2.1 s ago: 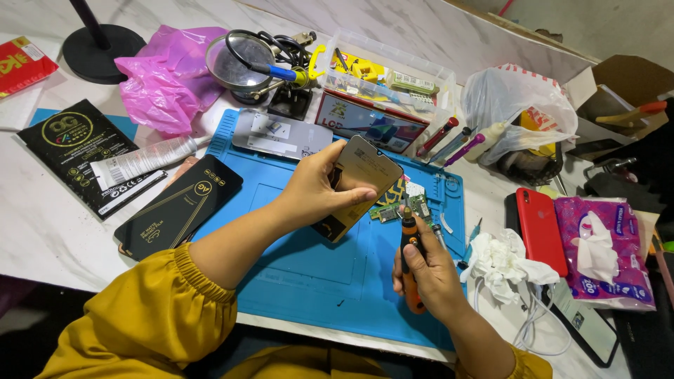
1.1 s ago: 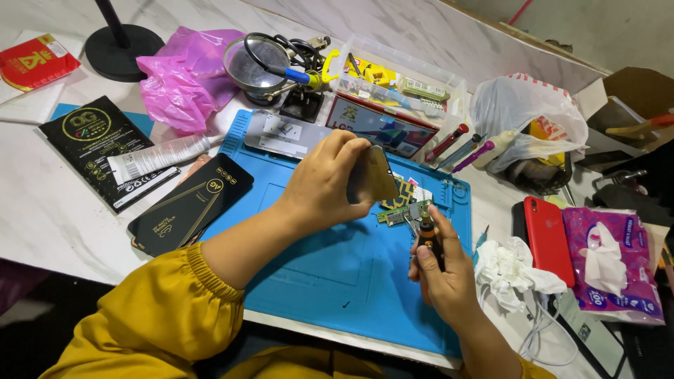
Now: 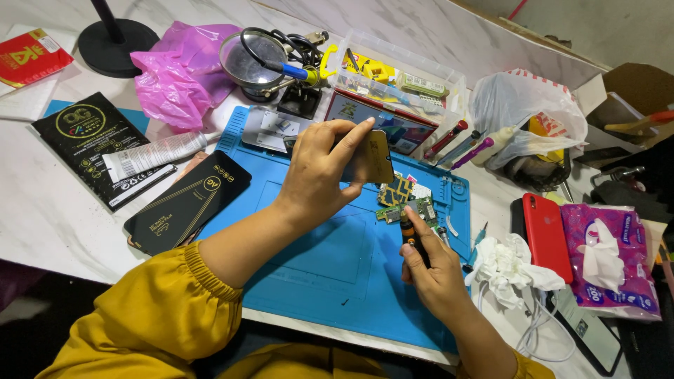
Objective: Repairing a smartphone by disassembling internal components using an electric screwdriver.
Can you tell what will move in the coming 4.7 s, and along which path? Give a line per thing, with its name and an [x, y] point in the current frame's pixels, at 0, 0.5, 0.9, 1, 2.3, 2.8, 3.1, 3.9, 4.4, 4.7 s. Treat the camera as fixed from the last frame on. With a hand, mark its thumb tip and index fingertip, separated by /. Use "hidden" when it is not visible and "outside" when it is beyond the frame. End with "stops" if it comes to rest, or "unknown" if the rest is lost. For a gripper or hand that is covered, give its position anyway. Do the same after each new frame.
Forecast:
left hand: [360, 164]/[370, 122] [349, 168]/[371, 123] [349, 170]/[372, 123] [350, 171]/[371, 123] [347, 170]/[372, 124] [345, 169]/[370, 122] [346, 168]/[371, 122] [348, 169]/[375, 127] [350, 169]/[373, 124] [358, 182]/[382, 130]
right hand: [406, 247]/[408, 208] [406, 246]/[408, 206] [407, 246]/[410, 207] [406, 245]/[409, 206] [406, 245]/[408, 206] [406, 245]/[409, 206] [406, 246]/[408, 206] [404, 247]/[406, 208] [405, 246]/[408, 206] [420, 240]/[432, 205]

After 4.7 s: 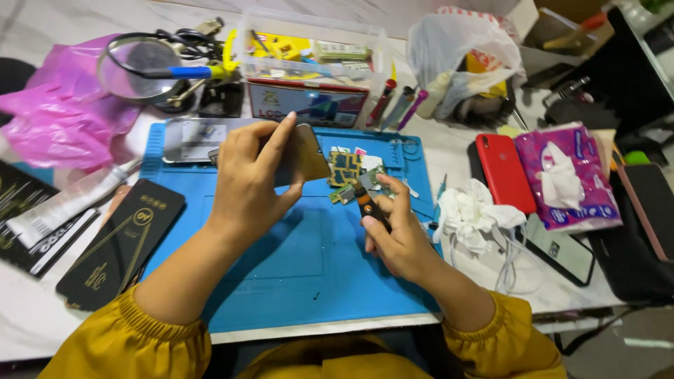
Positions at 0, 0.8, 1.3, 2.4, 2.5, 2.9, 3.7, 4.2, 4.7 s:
smartphone LCD screen panel: [284, 158] [310, 223] [303, 227] [300, 238] stops
orange electric screwdriver: [373, 214] [394, 214] [395, 228] [422, 195] [419, 195] [411, 195] [408, 195] stops
left hand: [293, 175]/[295, 117] [308, 249]/[343, 205] [307, 259]/[332, 212] [306, 273]/[319, 227] stops
right hand: [370, 217]/[374, 179] [399, 205]/[384, 175] [389, 241]/[386, 186] [404, 189]/[415, 187] [399, 191]/[410, 187] [392, 190]/[404, 187] [389, 190]/[402, 187] stops

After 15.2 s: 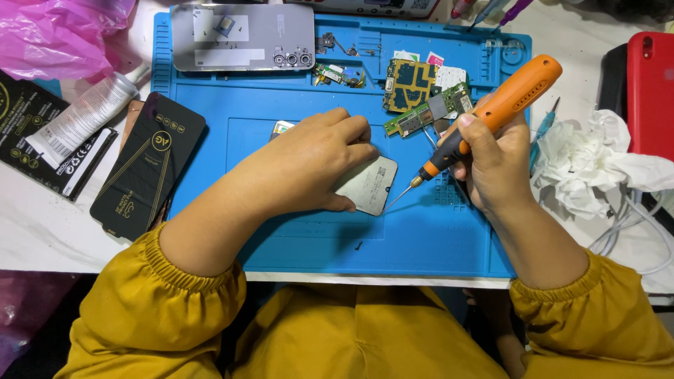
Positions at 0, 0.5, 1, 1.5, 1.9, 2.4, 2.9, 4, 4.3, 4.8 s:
orange electric screwdriver: [488, 118] [487, 118] [487, 118] [486, 119] [485, 120] [484, 120] [494, 115] [516, 108] [506, 112] [513, 109]
left hand: [347, 210]/[366, 155] [346, 210]/[366, 156] [348, 210]/[368, 155] [347, 211]/[367, 156] [347, 211]/[367, 156] [347, 211]/[366, 156] [346, 211]/[366, 156] [344, 220]/[367, 165] [343, 221]/[368, 167] [338, 228]/[374, 176]
right hand: [460, 113]/[476, 107] [461, 112]/[477, 107] [459, 112]/[475, 107] [458, 113]/[474, 108] [456, 113]/[473, 109] [455, 116]/[471, 112] [468, 108]/[486, 103] [495, 103]/[509, 98] [482, 107]/[499, 104] [489, 105]/[504, 102]

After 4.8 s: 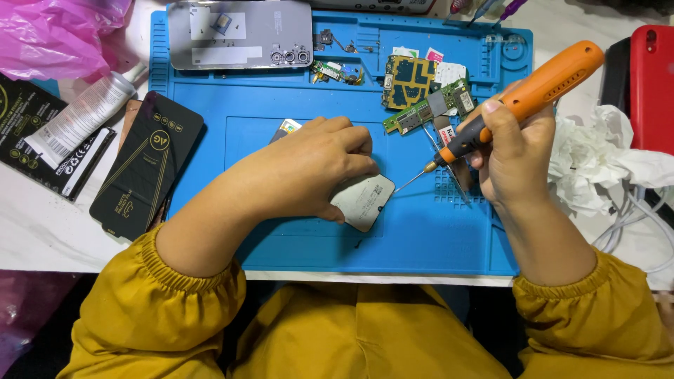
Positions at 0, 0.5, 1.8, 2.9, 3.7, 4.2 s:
orange electric screwdriver: [514, 105] [514, 104] [511, 104] [508, 103] [497, 113] [498, 117]
left hand: [338, 226]/[373, 174] [339, 226]/[373, 174] [339, 226]/[375, 172] [437, 331]/[414, 311] [390, 290]/[370, 301] [388, 293]/[367, 305]

